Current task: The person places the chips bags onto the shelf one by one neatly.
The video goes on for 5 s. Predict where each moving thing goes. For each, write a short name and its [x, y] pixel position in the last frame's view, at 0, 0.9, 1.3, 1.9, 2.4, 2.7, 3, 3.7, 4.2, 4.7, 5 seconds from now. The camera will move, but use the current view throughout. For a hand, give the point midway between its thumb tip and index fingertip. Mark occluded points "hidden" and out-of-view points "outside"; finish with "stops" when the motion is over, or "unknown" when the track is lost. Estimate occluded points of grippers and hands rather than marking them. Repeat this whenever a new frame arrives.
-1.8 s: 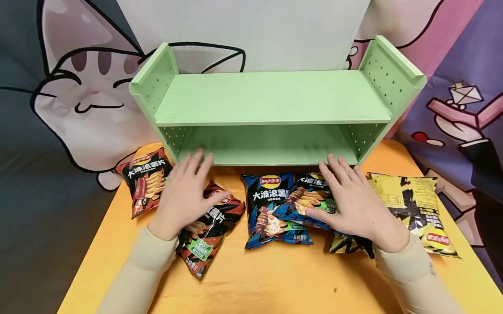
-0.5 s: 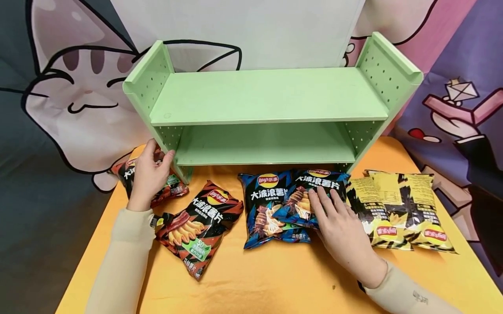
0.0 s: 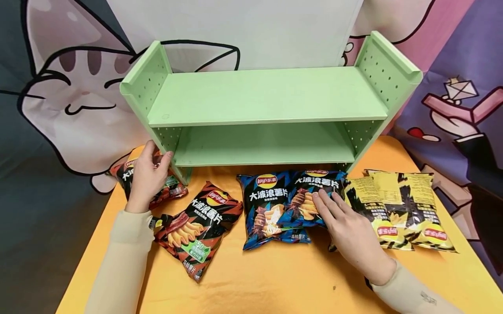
blue chips bag: [313, 199] [335, 216] [356, 208] [348, 133] [343, 90] [344, 83] [341, 80] [343, 80] [348, 80] stops
right hand: [320, 205] [365, 219] [390, 217] unknown

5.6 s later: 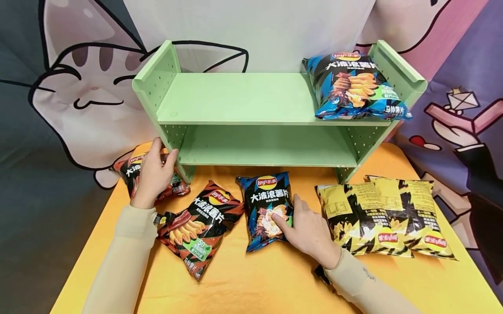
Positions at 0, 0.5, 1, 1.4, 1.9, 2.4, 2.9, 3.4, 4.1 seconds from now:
blue chips bag: [270, 211] [268, 212] [267, 212] [266, 211] [266, 215] [264, 216] [261, 164] [261, 94] [274, 81]
right hand: [285, 205] [282, 209] [280, 209] [283, 220] [288, 223] [296, 225] [300, 172] [299, 98] [302, 77]

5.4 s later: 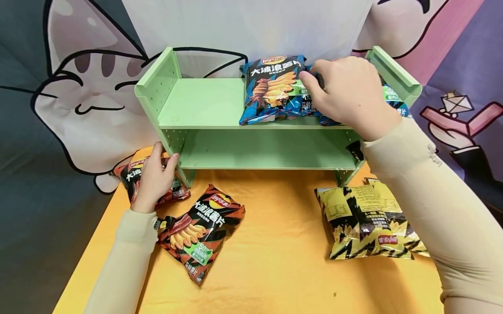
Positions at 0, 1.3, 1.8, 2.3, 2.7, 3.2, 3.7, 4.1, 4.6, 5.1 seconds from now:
red and black chips bag: [201, 232] [201, 232] [201, 232] [201, 232] [201, 232] [206, 231] [210, 232] [208, 229] [203, 220] [182, 173]

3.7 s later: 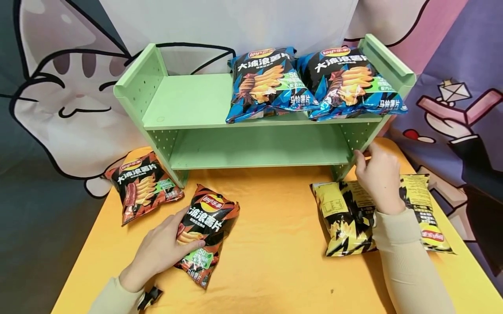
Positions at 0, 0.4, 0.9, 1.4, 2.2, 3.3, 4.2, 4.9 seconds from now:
red and black chips bag: [204, 233] [201, 230] [194, 221] [168, 176] [185, 84] [192, 87] [186, 88] [186, 88]
left hand: [194, 223] [192, 222] [183, 215] [149, 172] [162, 57] [175, 62] [138, 103] [116, 170]

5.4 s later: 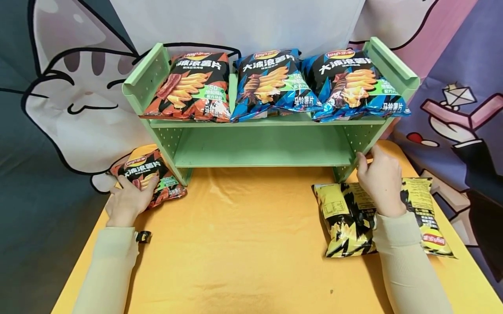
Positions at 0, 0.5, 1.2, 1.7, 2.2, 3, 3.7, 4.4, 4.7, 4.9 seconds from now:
red and black chips bag: [148, 180] [150, 178] [150, 184] [142, 196] [141, 208] [154, 222] [202, 182] [214, 148] [212, 144] [211, 144]
left hand: [132, 176] [132, 176] [127, 173] [118, 187] [111, 200] [119, 207] [176, 164] [195, 127] [193, 131] [191, 135]

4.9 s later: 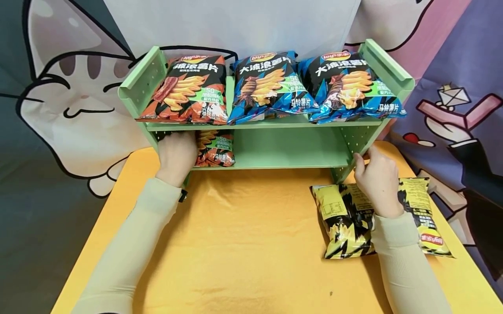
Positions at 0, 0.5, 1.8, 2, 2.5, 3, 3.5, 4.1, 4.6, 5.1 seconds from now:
yellow and black chips bag: [352, 221] [352, 221] [352, 221] [352, 221] [352, 221] [352, 221] [352, 221] [352, 221] [350, 219] [338, 215]
left hand: [189, 138] [191, 135] [156, 146] [149, 148] [165, 152] stops
right hand: [359, 153] [359, 153] [360, 152] [360, 152] [359, 152] [359, 152] [356, 171] [342, 238] [351, 231] [345, 229]

